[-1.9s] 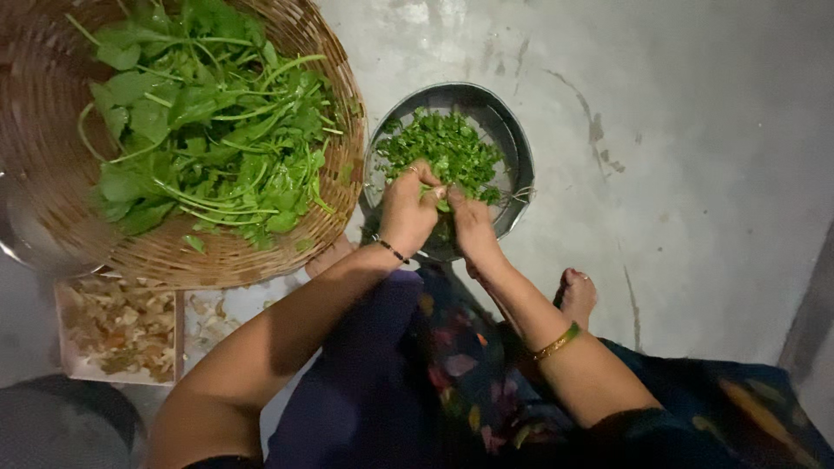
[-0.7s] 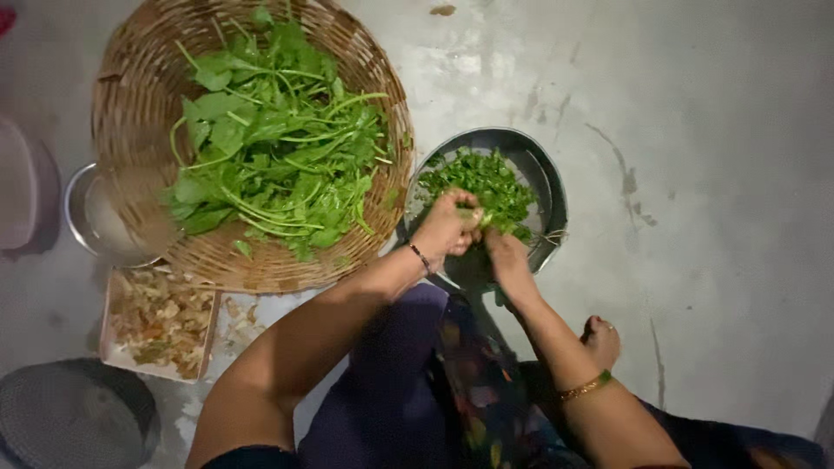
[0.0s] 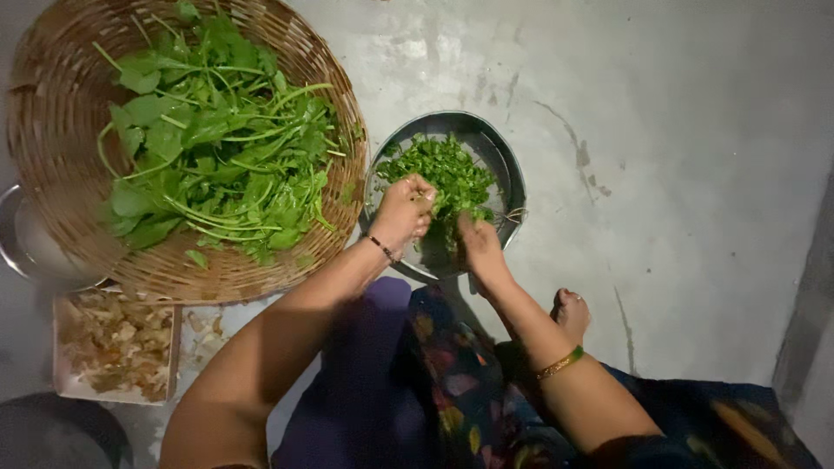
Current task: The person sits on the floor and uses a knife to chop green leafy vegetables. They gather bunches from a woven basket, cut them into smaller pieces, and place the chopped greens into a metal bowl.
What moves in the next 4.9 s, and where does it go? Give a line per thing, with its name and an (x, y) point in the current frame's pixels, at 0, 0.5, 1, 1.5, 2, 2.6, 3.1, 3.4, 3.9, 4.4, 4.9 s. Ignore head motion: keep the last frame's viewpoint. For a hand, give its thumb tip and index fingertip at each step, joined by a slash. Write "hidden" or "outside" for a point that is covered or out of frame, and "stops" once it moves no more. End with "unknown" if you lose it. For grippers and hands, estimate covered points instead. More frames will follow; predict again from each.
knife with turquoise handle: hidden hidden hidden hidden (442, 200) (445, 182) (471, 202) (486, 214) (479, 212) (436, 240) (444, 229)
small handful of green stems: (427, 201) (440, 217) (435, 214) (439, 211) (434, 213) (439, 215) hidden hidden hidden hidden hidden
left hand: (438, 196)/(431, 194) (440, 212)/(440, 215) (443, 212)/(436, 209) (436, 205)/(439, 203) (431, 209)/(433, 205) (438, 218)/(440, 210) (423, 188)/(424, 171) (461, 250)/(457, 245) (438, 231)/(439, 221) (421, 272)/(391, 284) (436, 265)/(409, 283)
right hand: (463, 213)/(462, 243) (458, 210)/(443, 234) (451, 214)/(444, 239) (458, 209)/(462, 241) (455, 213)/(440, 233) (450, 215)/(461, 243) (473, 208)/(476, 205) (483, 224)/(497, 210) (476, 221)/(477, 210) (460, 205)/(447, 198) (485, 229)/(477, 215)

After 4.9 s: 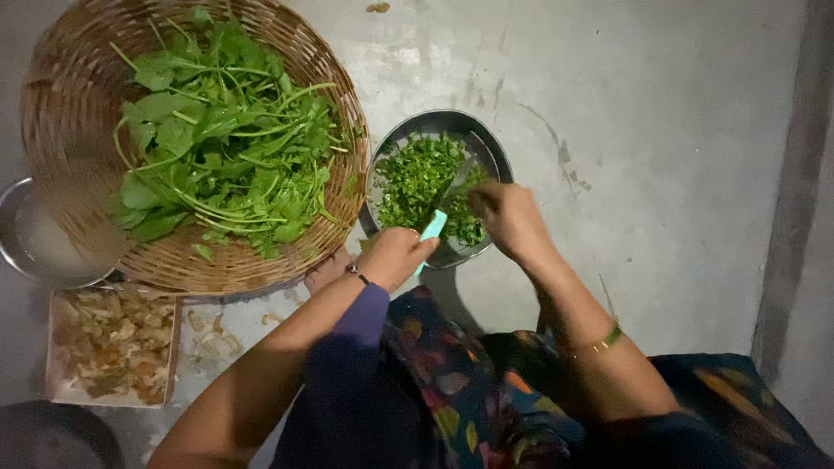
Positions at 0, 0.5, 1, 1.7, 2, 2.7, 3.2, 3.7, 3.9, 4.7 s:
knife with turquoise handle: (442, 210) (439, 174) (470, 176) (453, 184) (306, 189) (271, 110) (261, 136) (255, 140) (208, 104) (244, 190)
bunch of long-stemmed leafy greens: hidden hidden hidden hidden (139, 211) (141, 176) (100, 190) (138, 179) (157, 175) (38, 176)
left hand: (436, 243)/(410, 264) (434, 226)/(414, 239) (447, 224)/(445, 218) (223, 246)/(224, 243) (182, 233)/(188, 209) (186, 160)/(180, 150) (128, 159)/(127, 153) (159, 168)/(156, 166) (190, 163)/(186, 164) (23, 160)/(39, 163)
right hand: (480, 205)/(473, 194) (454, 191)/(448, 178) (477, 193)/(476, 181) (439, 213)/(443, 206) (306, 224)/(303, 212) (277, 158)/(273, 148) (276, 162)/(254, 158) (250, 177)/(254, 172) (204, 165)/(197, 147) (243, 224)/(241, 211)

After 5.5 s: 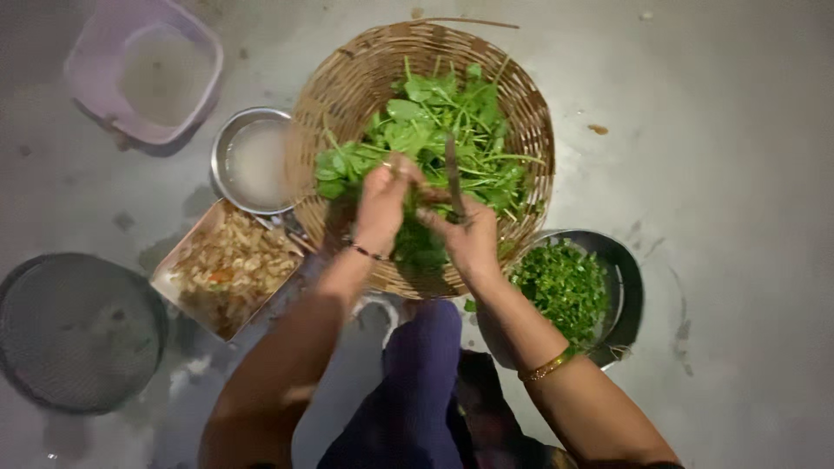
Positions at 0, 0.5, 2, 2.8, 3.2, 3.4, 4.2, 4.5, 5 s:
knife with turquoise handle: (456, 193) (551, 148) (472, 163) (486, 177) (489, 212) (493, 209) (435, 180) (505, 178) (504, 183)
bunch of long-stemmed leafy greens: (395, 180) (373, 137) (346, 131) (300, 109) (328, 115) (331, 120) (393, 155) (344, 131) (344, 132)
left hand: (406, 155)/(418, 167) (378, 130)/(383, 144) (347, 123)/(357, 135) (290, 87)/(317, 102) (327, 95)/(338, 97) (328, 104)/(341, 116) (392, 142)/(409, 153) (328, 113)/(352, 134) (326, 111)/(346, 134)
right hand: (428, 210)/(431, 199) (531, 163)/(542, 152) (451, 172)/(449, 159) (464, 186)/(463, 173) (480, 215)/(475, 201) (462, 213)/(463, 198) (408, 204)/(411, 194) (475, 191)/(473, 180) (475, 186)/(481, 191)

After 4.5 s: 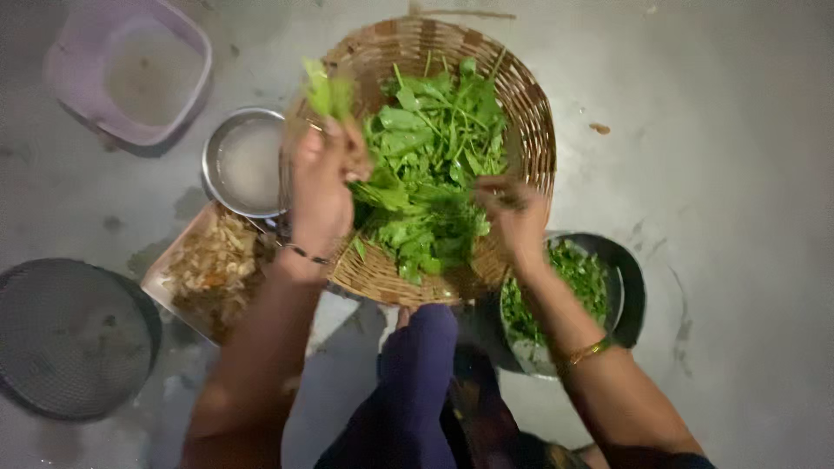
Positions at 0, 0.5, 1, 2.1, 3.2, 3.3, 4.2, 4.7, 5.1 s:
knife with turquoise handle: (511, 182) (508, 185) (478, 166) (485, 146) (577, 144) (611, 137) (487, 169) (480, 165) (476, 118)
bunch of long-stemmed leafy greens: (345, 137) (346, 139) (427, 152) (315, 158) (337, 153) (361, 144) (371, 151) (375, 151) (362, 152)
left hand: (329, 119)/(354, 139) (326, 118)/(347, 140) (425, 149)/(450, 153) (300, 131)/(319, 149) (331, 130)/(347, 149) (362, 132)/(375, 156) (390, 143)/(395, 149) (394, 146)/(394, 152) (383, 147)/(386, 149)
right hand: (479, 196)/(477, 184) (479, 188)/(485, 193) (447, 184)/(450, 173) (458, 169)/(470, 133) (521, 179)/(524, 160) (535, 177)/(539, 154) (473, 187)/(481, 164) (477, 177)/(476, 171) (475, 158)/(475, 134)

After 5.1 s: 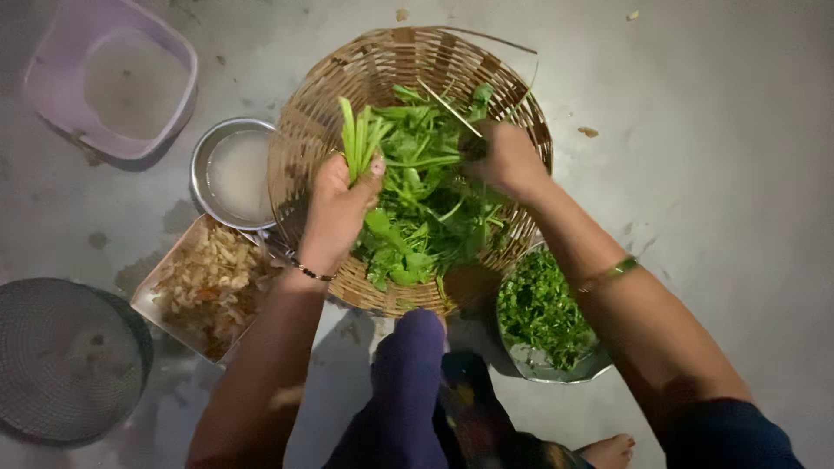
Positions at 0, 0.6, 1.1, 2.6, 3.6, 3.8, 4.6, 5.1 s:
knife with turquoise handle: (472, 129) (475, 134) (495, 150) (458, 132) (426, 260) (407, 270) (387, 267) (496, 106)
bunch of long-stemmed leafy greens: (362, 167) (386, 157) (399, 162) (385, 157) (355, 135) (344, 143) (333, 150) (375, 146)
left hand: (383, 162)/(385, 163) (396, 171)/(396, 156) (421, 179)/(412, 165) (408, 149)/(412, 144) (360, 95)/(366, 124) (346, 97)/(359, 120) (333, 108)/(342, 136) (394, 131)/(394, 143)
right hand: (472, 168)/(470, 144) (472, 187)/(488, 139) (448, 178)/(448, 140) (423, 160)/(417, 151) (439, 271)/(422, 263) (418, 268)/(401, 262) (406, 261)/(393, 250) (450, 150)/(465, 143)

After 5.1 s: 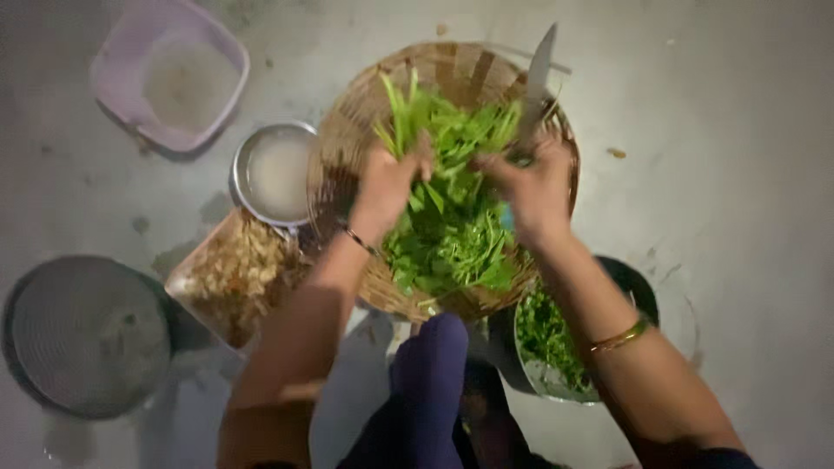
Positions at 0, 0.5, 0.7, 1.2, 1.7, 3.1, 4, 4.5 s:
knife with turquoise handle: (529, 117) (518, 151) (516, 159) (512, 140) (579, 167) (555, 143) (467, 233) (496, 168)
bunch of long-stemmed leafy greens: (409, 150) (420, 164) (425, 164) (426, 158) (376, 148) (408, 174) (407, 186) (413, 192)
left hand: (429, 137)/(428, 148) (445, 149)/(441, 172) (449, 151)/(455, 170) (446, 138)/(452, 157) (388, 107)/(397, 128) (418, 149)/(427, 170) (430, 173)/(431, 177) (428, 182)/(433, 179)
right hand: (481, 157)/(496, 152) (472, 174)/(474, 171) (468, 177)/(473, 166) (476, 177)/(469, 158) (542, 189)/(542, 186) (520, 164)/(520, 152) (447, 232)/(435, 218) (466, 184)/(461, 180)

